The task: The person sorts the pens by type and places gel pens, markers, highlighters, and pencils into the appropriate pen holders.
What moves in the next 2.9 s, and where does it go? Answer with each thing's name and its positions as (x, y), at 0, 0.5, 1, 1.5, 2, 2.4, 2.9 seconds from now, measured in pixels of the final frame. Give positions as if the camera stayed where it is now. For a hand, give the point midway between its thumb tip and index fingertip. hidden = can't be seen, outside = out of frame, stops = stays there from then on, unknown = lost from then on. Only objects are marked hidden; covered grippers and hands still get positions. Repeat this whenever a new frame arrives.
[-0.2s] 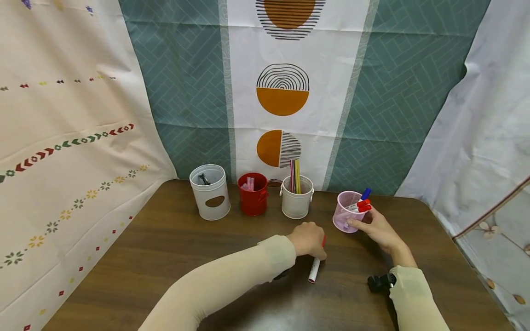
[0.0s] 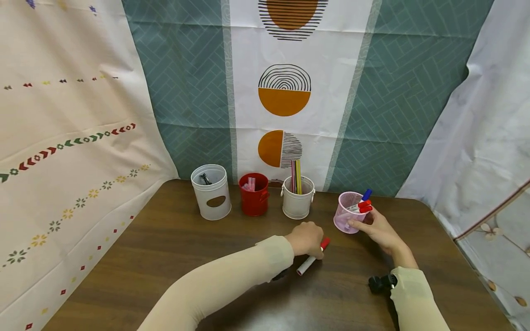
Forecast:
white marker with red cap: (313, 257) (311, 250) (323, 234) (334, 207) (343, 190) (349, 181) (350, 183)
left hand: (315, 253) (312, 249) (323, 232) (334, 205) (343, 188) (349, 179) (349, 181)

